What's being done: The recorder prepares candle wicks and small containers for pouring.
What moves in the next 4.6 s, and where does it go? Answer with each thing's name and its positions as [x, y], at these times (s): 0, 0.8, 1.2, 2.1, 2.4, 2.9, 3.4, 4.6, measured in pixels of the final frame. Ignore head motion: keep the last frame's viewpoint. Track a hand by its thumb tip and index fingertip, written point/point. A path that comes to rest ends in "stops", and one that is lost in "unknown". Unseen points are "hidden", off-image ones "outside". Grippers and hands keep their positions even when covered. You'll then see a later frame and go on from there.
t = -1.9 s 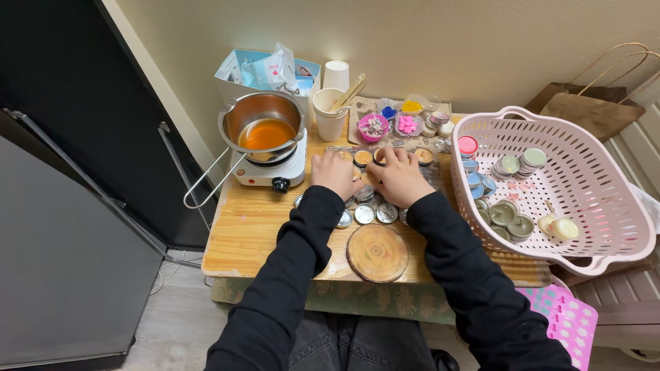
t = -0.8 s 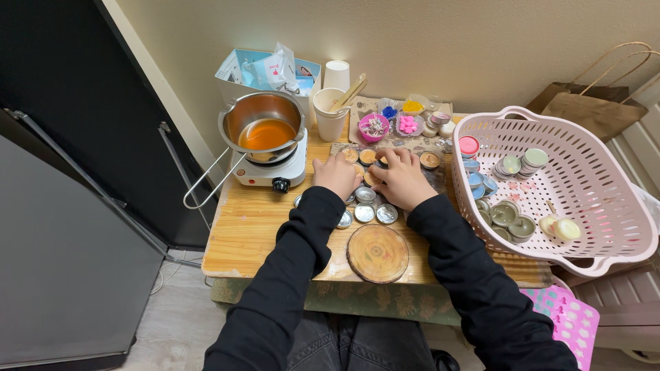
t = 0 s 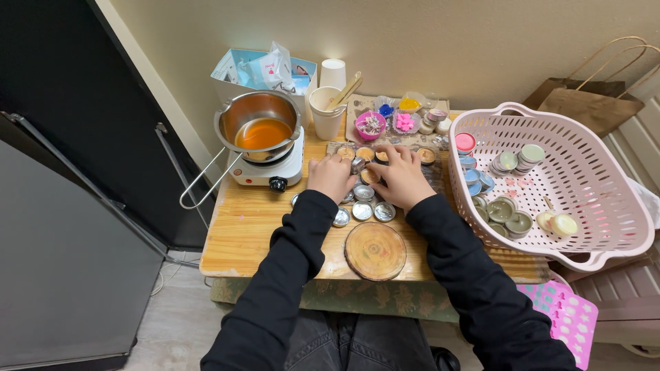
orange tealight candle: [357, 165] [378, 188] [387, 210] [538, 184] [526, 189] stops
left hand: [354, 178]/[346, 170] [362, 199]/[375, 192] [370, 230]/[385, 219] [416, 201]/[418, 174] [395, 186]/[397, 164] [363, 171]/[358, 150] [361, 187]/[347, 161] [356, 191]/[340, 166]
right hand: [373, 188]/[369, 168] [392, 180]/[387, 195] [403, 201]/[391, 204] [544, 176]/[541, 179] [533, 182]/[533, 183] [540, 147]/[551, 147] [366, 183]/[379, 174] [364, 183]/[374, 179]

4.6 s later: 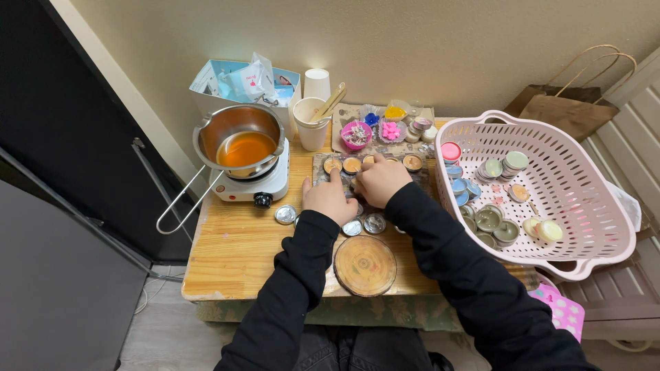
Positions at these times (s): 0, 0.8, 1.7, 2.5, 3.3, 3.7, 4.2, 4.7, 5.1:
orange tealight candle: hidden [392, 190] [472, 202] [531, 189] [526, 205] stops
orange tealight candle: [332, 165] [332, 165] [332, 165] [332, 165] [332, 165] [329, 166] [327, 165] [352, 163] [380, 160]
left hand: [349, 200]/[332, 175] [372, 173]/[366, 171] [460, 188]/[457, 185] [388, 183]/[387, 174] [341, 186]/[324, 161] [333, 194]/[327, 187] [335, 193]/[323, 179] stops
right hand: [357, 193]/[367, 188] [389, 206]/[393, 175] [466, 219]/[472, 186] [523, 204]/[526, 188] [376, 196]/[379, 172] [328, 175]/[343, 160] [328, 171]/[339, 163] [333, 167]/[338, 162] [335, 170]/[340, 155]

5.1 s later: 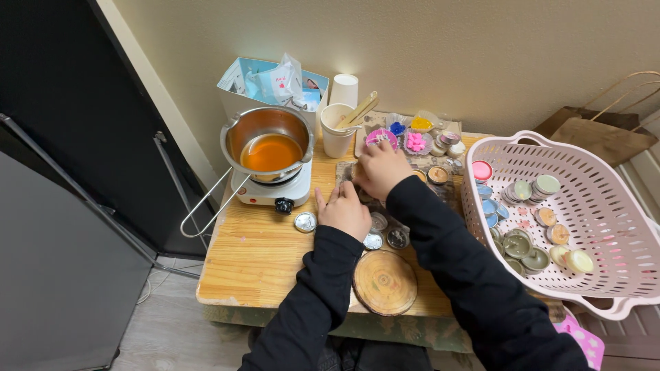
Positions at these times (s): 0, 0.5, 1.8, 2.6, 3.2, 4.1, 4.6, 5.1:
orange tealight candle: [414, 177] [478, 180] hidden [545, 219] [545, 219] [545, 219] [545, 219] hidden
orange tealight candle: [374, 175] [374, 175] [374, 175] [373, 173] [391, 184] [428, 205] [561, 205] [543, 219]
left hand: [359, 205]/[347, 188] [363, 204]/[360, 182] [375, 199]/[371, 173] [374, 186]/[368, 170] [375, 175]/[369, 171] [436, 225]/[431, 176] [428, 251]/[426, 216] [423, 256]/[425, 224]
right hand: [359, 180]/[365, 166] [469, 196]/[485, 163] [518, 209]/[530, 187] [401, 229]/[390, 199] [404, 228]/[396, 198] [443, 211]/[436, 198] [575, 204]/[573, 202] [551, 216]/[553, 216]

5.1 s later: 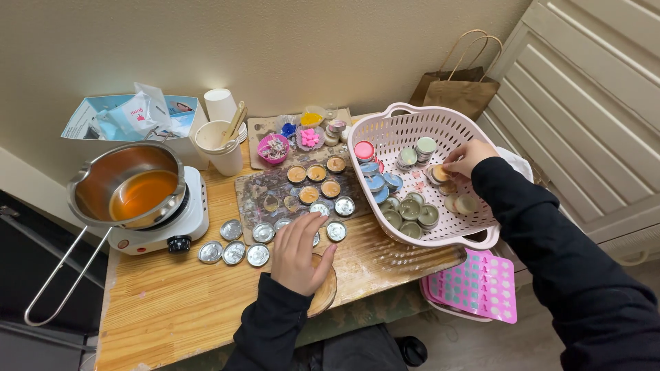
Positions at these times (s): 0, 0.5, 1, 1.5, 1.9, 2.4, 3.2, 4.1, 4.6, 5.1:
round wooden slice coaster: [321, 286] [306, 279] [245, 294] [164, 306] [160, 310] stops
orange tealight candle: [296, 174] [296, 174] [296, 174] [296, 174] [296, 174] [298, 172] [299, 174] [300, 174] [280, 191] [283, 200]
left hand: [332, 246]/[322, 216] [327, 303]/[281, 253] [272, 316]/[217, 268] [201, 315]/[134, 287] [240, 287]/[184, 258] [297, 185]/[296, 164] [295, 175]/[296, 163] [304, 184]/[298, 167] [287, 195]/[276, 178] [291, 204]/[277, 182]
right hand: [445, 167]/[447, 167] [376, 246]/[373, 233] [328, 275]/[320, 265] [333, 269]/[326, 263] [331, 250]/[327, 240] [307, 202]/[312, 186] [305, 207]/[314, 190] [305, 207]/[314, 190] [298, 208]/[316, 188] [296, 208]/[317, 187]

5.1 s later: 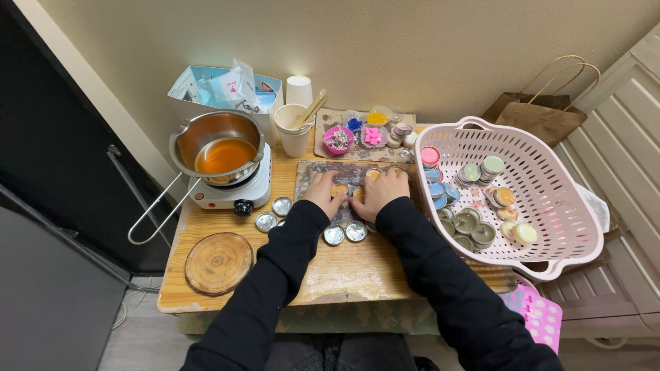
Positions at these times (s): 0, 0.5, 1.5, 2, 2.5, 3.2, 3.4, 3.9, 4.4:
orange tealight candle: [338, 191] [335, 197] [338, 200] [338, 198] [353, 204] [378, 223] [389, 226] [395, 243] [393, 256]
orange tealight candle: [358, 193] [354, 201] [355, 203] [360, 189] [484, 170] [506, 193] stops
left hand: [345, 196]/[336, 173] [341, 204]/[331, 178] [342, 207]/[332, 181] [343, 205]/[333, 181] [362, 211]/[359, 199] [391, 237]/[380, 214] [404, 243]/[389, 211] [402, 251]/[395, 230] [386, 250]/[387, 243]
right hand: [351, 201]/[374, 186] [342, 207]/[369, 200] [352, 206]/[372, 202] [354, 193]/[369, 193] [477, 180]/[483, 171] [501, 206]/[523, 188] [500, 190]/[517, 170] [415, 245]/[398, 257] [409, 256]/[398, 255]

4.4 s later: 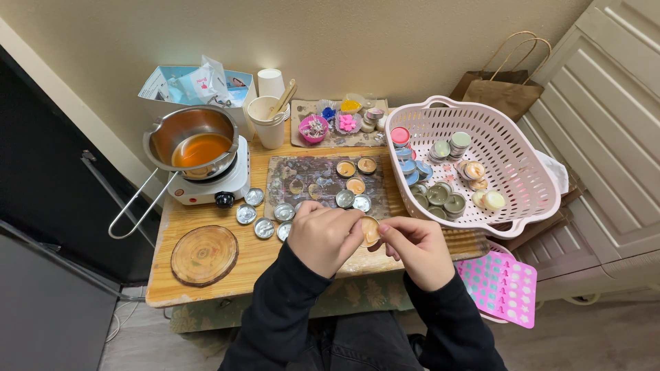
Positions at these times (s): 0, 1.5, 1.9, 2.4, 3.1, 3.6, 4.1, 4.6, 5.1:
orange tealight candle: [368, 231] [483, 169] [499, 162] [482, 160] stops
left hand: [359, 224]/[360, 217] [409, 239]/[393, 182] [350, 227]/[340, 192] [347, 229]/[337, 199] [337, 226]/[328, 196] [335, 226]/[327, 199] stops
right hand: [384, 230]/[374, 230] [473, 179]/[488, 164] [493, 177]/[498, 162] [477, 168]/[483, 155] [473, 175]/[481, 152] [475, 176]/[482, 155] [476, 178]/[483, 153] [484, 176]/[489, 153] [479, 164]/[481, 139]

